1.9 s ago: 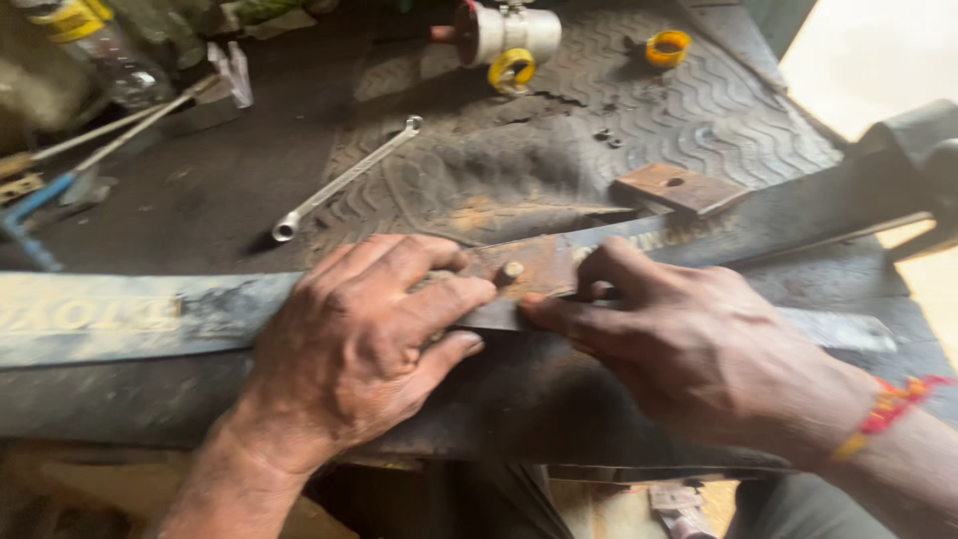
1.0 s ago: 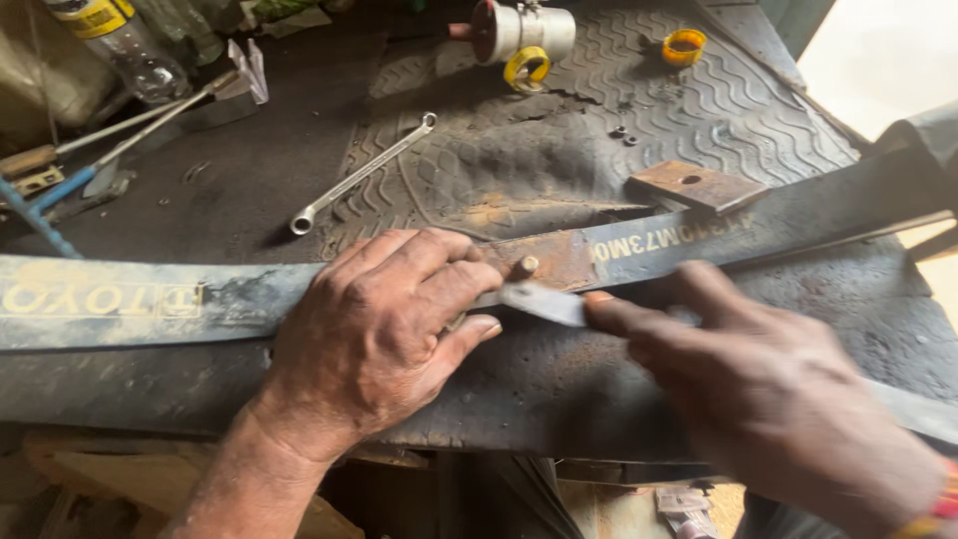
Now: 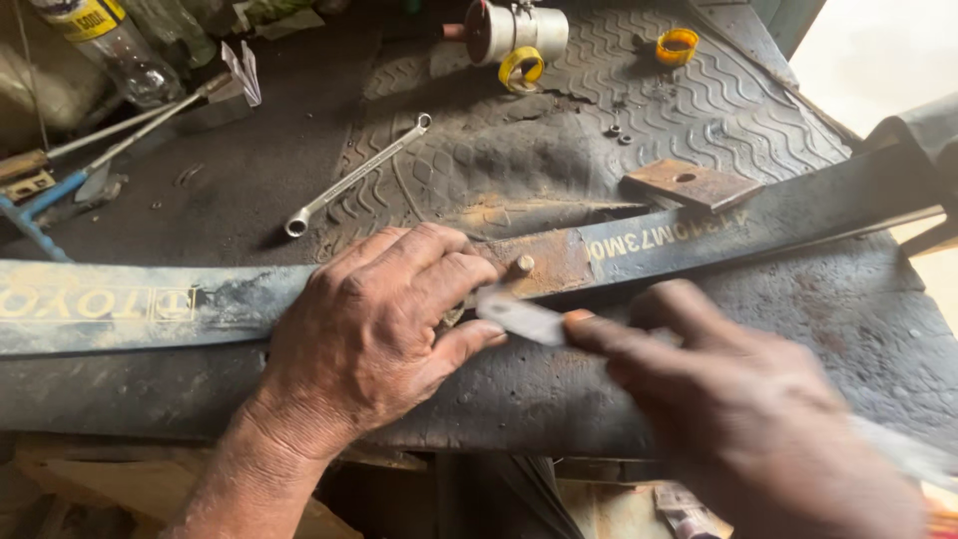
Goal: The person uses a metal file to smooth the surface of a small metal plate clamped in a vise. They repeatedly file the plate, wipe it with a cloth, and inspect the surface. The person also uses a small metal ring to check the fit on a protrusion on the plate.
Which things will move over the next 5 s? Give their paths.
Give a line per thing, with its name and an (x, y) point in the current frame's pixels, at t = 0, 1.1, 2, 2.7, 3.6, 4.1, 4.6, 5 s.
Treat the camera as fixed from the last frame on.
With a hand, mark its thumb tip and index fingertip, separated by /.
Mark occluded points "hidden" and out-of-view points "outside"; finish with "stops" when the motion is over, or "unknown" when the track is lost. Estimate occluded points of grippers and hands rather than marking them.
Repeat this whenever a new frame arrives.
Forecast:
flat metal file blade: (689, 370) (706, 380) (683, 372) (662, 360) (658, 352) (647, 352) (651, 361) (619, 394)
dirty brown cloth rag: (449, 307) (445, 302) (450, 304) (448, 301) (446, 299) (442, 282) (438, 264) (440, 264)
left hand: (505, 343)/(487, 277) (495, 339)/(478, 271) (490, 332)/(479, 269) (494, 342)/(471, 273) (503, 326)/(478, 270) (498, 305)/(487, 272) (501, 322)/(481, 282) (498, 325)/(486, 278)
right hand: (638, 384)/(584, 331) (658, 375)/(607, 316) (650, 386)/(603, 329) (618, 372)/(583, 327) (591, 365)/(559, 290) (597, 361)/(559, 291) (684, 430)/(637, 350) (658, 464)/(622, 380)

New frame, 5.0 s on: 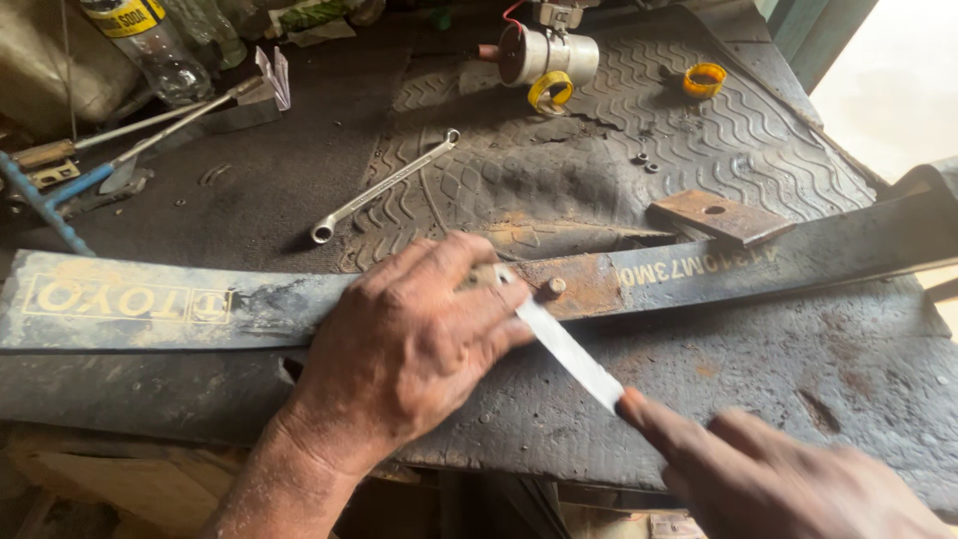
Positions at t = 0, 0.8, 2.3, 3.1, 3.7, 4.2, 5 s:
flat metal file blade: (636, 416) (581, 397) (577, 386) (583, 372) (609, 388) (631, 369) (656, 348)
dirty brown cloth rag: (476, 279) hidden hidden (468, 252) (469, 269) (468, 277) (470, 292)
left hand: (532, 342)/(520, 295) (520, 306)/(515, 275) (529, 287)/(527, 256) (517, 288)/(505, 267) (533, 315)/(525, 291) (534, 331)/(526, 294) (523, 340)/(520, 315)
right hand: (675, 489)/(640, 402) (582, 444)/(551, 353) (580, 433)/(565, 348) (601, 428)/(579, 343) (636, 443)/(596, 368) (647, 400)/(600, 329) (660, 375)/(606, 313)

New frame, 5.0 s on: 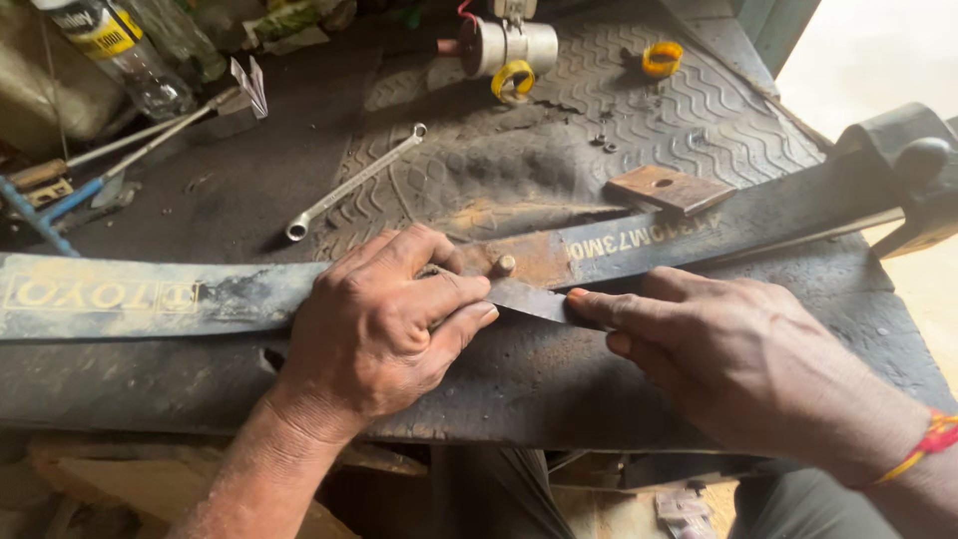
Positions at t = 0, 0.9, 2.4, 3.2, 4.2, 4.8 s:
flat metal file blade: (611, 317) (598, 326) (763, 309) (749, 335) (798, 331) (766, 353)
dirty brown cloth rag: (431, 275) (430, 315) (378, 305) (469, 356) (480, 257) (498, 238)
left hand: (484, 318)/(481, 295) (474, 313)/(477, 291) (376, 297)/(360, 276) (500, 393)/(481, 344) (482, 275)/(466, 212) (512, 244)/(528, 226)
right hand: (615, 343)/(563, 288) (573, 355)/(530, 306) (770, 376)/(768, 300) (765, 378)/(800, 320) (803, 381)/(831, 331) (785, 394)/(807, 340)

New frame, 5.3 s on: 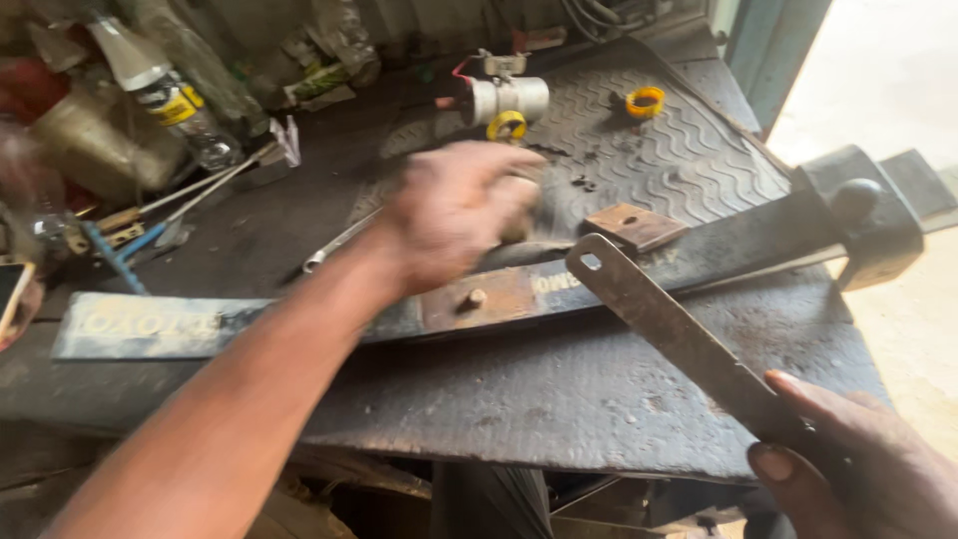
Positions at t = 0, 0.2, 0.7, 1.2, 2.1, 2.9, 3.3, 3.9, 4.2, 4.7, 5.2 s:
flat metal file blade: (741, 392) (743, 403) (737, 407) (726, 408) (728, 417) (722, 424) (727, 427) (727, 422) (722, 404) (567, 373) (541, 372)
dirty brown cloth rag: (512, 217) (462, 291) (482, 272) (489, 258) hidden (331, 257) (419, 292) (512, 296) (376, 245) (431, 272) (431, 272)
left hand: (519, 186)/(534, 165) (475, 287)/(470, 245) (526, 311)/(523, 280) (543, 290)/(532, 256) (527, 326)/(521, 270) (314, 213)/(306, 187) (390, 248)/(415, 248) (499, 285)/(479, 298) (383, 221)/(365, 221) (444, 364)/(401, 269) (448, 359)/(383, 314)
right hand: (769, 448)/(783, 389) (764, 457)/(778, 392) (761, 459)/(778, 399) (763, 466)/(776, 405) (750, 463)/(777, 409) (744, 459)/(761, 395) (746, 459)/(765, 400) (742, 456)/(759, 403) (726, 445)/(739, 375) (571, 392)/(555, 302) (526, 374)/(516, 301)

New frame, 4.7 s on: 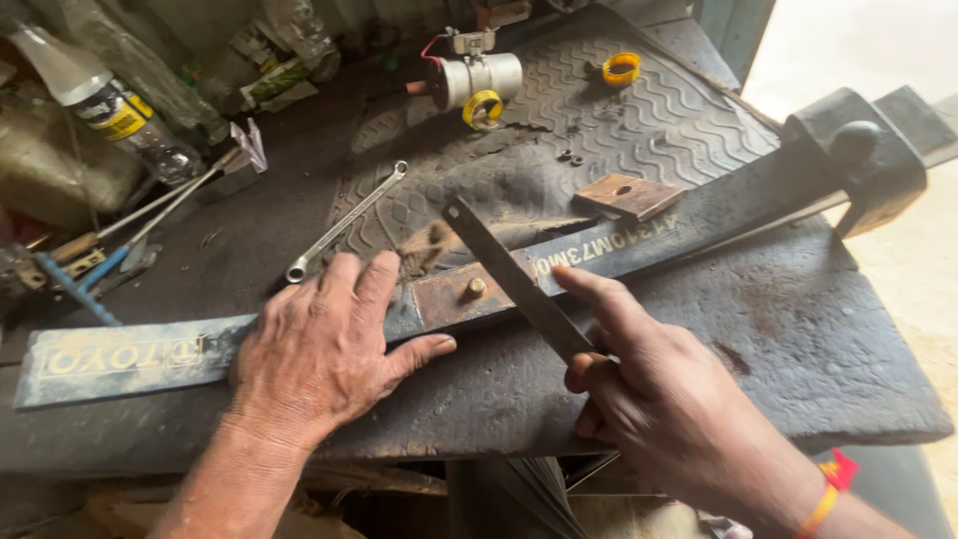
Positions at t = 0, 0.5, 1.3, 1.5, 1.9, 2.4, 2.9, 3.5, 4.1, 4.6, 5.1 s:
flat metal file blade: (573, 347) (546, 350) (511, 367) (525, 330) (519, 339) (610, 366) (520, 401) (659, 368) (631, 334) (619, 334) (610, 327)
left hand: (444, 353)/(387, 259) (449, 347)/(373, 309) (455, 353)/(385, 301) (448, 352)/(379, 306) (447, 361)/(385, 305) (447, 349)/(376, 306) (446, 355)/(378, 305) (442, 356)/(371, 309) (438, 373)/(372, 301) stops
right hand: (580, 366)/(553, 276) (532, 353)/(512, 280) (543, 454)/(532, 339) (528, 362)/(516, 254) (526, 382)/(518, 264) (625, 439)/(626, 319) (538, 473)/(541, 353) (723, 426)/(669, 352) (683, 372)/(602, 324) (648, 360)/(571, 319) (649, 359)/(574, 316)

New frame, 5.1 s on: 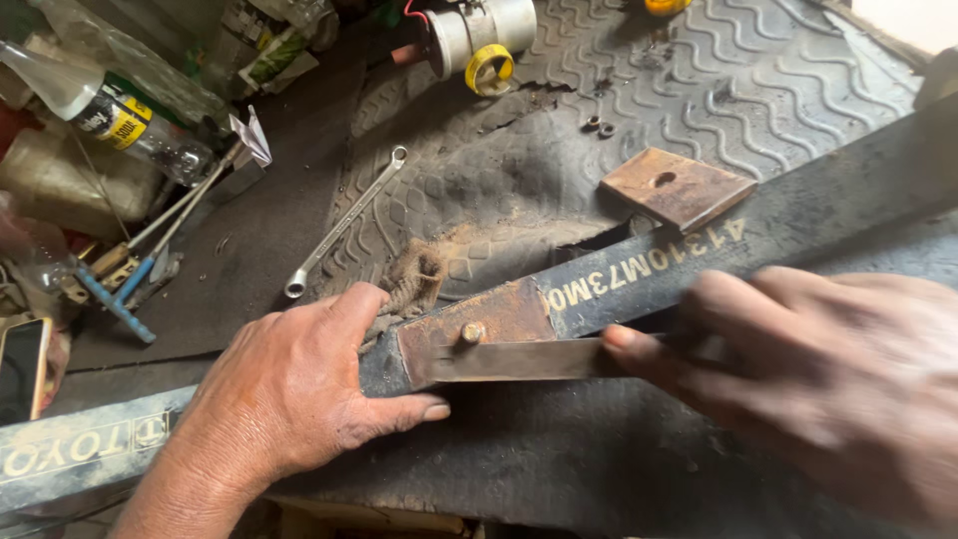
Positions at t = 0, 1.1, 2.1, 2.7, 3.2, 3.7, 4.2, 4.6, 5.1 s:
flat metal file blade: (659, 355) (735, 294) (660, 333) (610, 328) (622, 324) (622, 340) (604, 323) (804, 341) (691, 370)
left hand: (437, 415)/(368, 332) (451, 400)/(368, 331) (456, 404)/(380, 326) stops
right hand: (715, 396)/(609, 345) (767, 340)/(693, 259) (654, 366)/(600, 296) (609, 356)/(551, 290) (654, 361)/(595, 302) (614, 364)/(546, 310) (624, 353)/(552, 280) (746, 372)/(701, 293) (684, 400)/(639, 310)

